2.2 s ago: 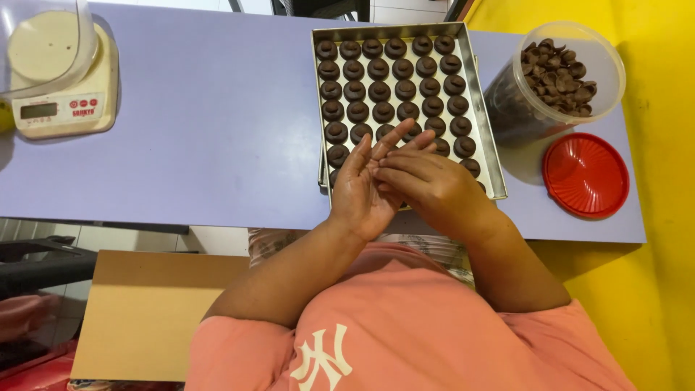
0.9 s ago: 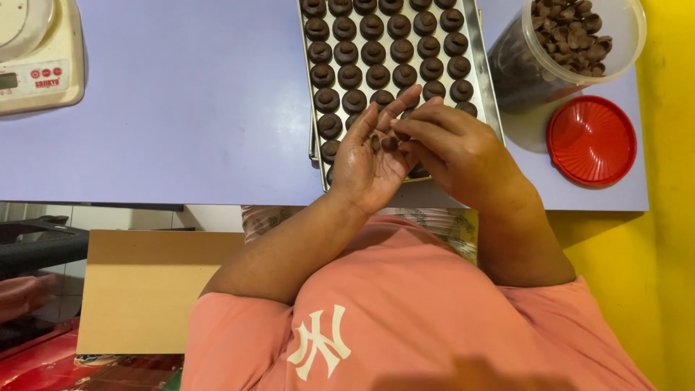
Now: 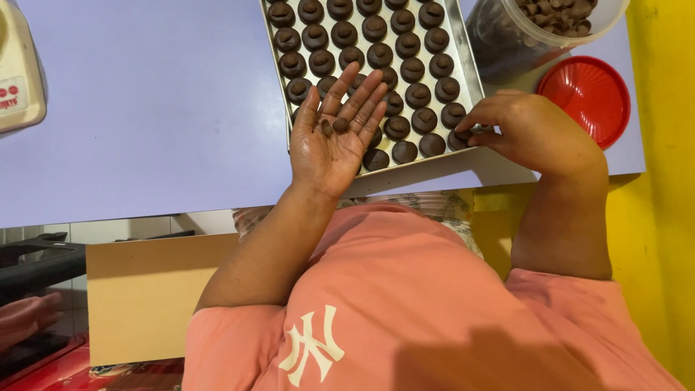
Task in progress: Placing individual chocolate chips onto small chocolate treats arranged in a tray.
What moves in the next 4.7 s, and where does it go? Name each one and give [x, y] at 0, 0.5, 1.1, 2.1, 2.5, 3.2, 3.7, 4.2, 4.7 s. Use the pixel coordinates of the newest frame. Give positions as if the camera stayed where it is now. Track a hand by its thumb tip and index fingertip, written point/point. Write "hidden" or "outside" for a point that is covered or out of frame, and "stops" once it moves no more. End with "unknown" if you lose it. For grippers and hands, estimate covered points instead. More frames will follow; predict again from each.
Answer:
chocolate chip: [341, 126] [343, 125] [370, 129] [425, 105] [435, 143] [434, 143] [432, 143] hidden hidden
chocolate chip: [326, 128] [328, 128] [354, 129] [354, 129] [335, 124] [339, 126] [343, 126] [377, 136] [407, 144]
chocolate chip: hidden hidden hidden [376, 124] [357, 119] [361, 121] [365, 123] [347, 117] [329, 111]
left hand: [315, 86]/[355, 69] [317, 85]/[359, 69] [345, 83]/[396, 66] [346, 82]/[395, 68] [322, 80]/[368, 62] [326, 80]/[374, 63] [328, 80]/[379, 63] [349, 87]/[406, 74] [286, 75]/[331, 52]
right hand: [473, 141]/[459, 130] [472, 134]/[463, 134] [420, 123]/[413, 121] [421, 117]/[421, 102] [445, 144]/[432, 143] [446, 140]/[437, 144] [441, 138]/[434, 139] [375, 124]/[362, 126] [415, 141]/[408, 142]

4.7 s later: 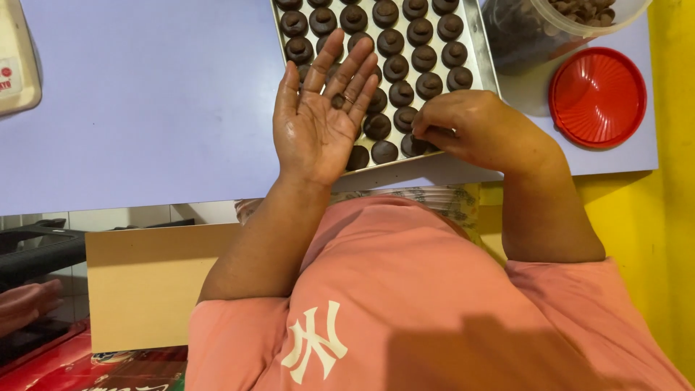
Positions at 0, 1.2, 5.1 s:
chocolate chip: [338, 101] [355, 108] [386, 146]
left hand: [294, 61]/[341, 37] [315, 66]/[364, 46] [281, 54]/[323, 29]
right hand: [425, 134]/[418, 134] [419, 135]/[414, 136] [475, 42]/[466, 35]

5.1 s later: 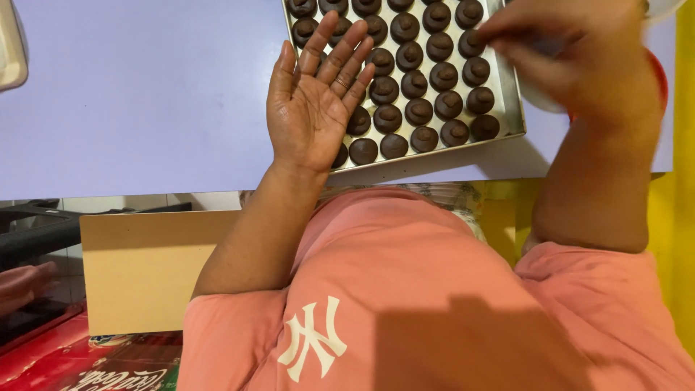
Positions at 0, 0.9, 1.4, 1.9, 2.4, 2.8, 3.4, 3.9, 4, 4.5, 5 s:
left hand: [289, 45]/[334, 19] [289, 45]/[333, 19] [292, 47]/[335, 23] [270, 48]/[316, 15] [263, 49]/[308, 11] [265, 48]/[308, 11] [267, 49]/[310, 13] [267, 49]/[311, 16] [270, 49]/[313, 15] [270, 46]/[312, 13] [271, 43]/[312, 10]
right hand: [496, 40]/[487, 33] [420, 121]/[402, 110] unknown

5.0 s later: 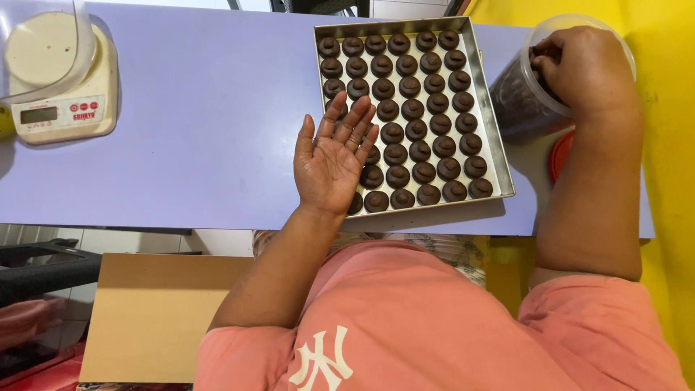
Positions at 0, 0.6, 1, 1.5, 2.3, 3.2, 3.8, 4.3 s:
chocolate chip: hidden hidden [577, 28] [519, 45] [397, 140] [347, 201] [347, 199] [355, 193]
left hand: [311, 115]/[343, 95] [311, 115]/[343, 95] [311, 116]/[343, 96] [311, 116]/[343, 96] [290, 113]/[325, 90] [265, 113]/[299, 86] [265, 115]/[297, 87] [242, 147]/[251, 156]
right hand: [542, 58]/[543, 54] [567, 40]/[563, 33] [583, 32]/[573, 10] [529, 48]/[516, 41] [406, 148]/[397, 141] [355, 202]/[345, 202] [353, 194]/[349, 200] [533, 99]/[536, 76]

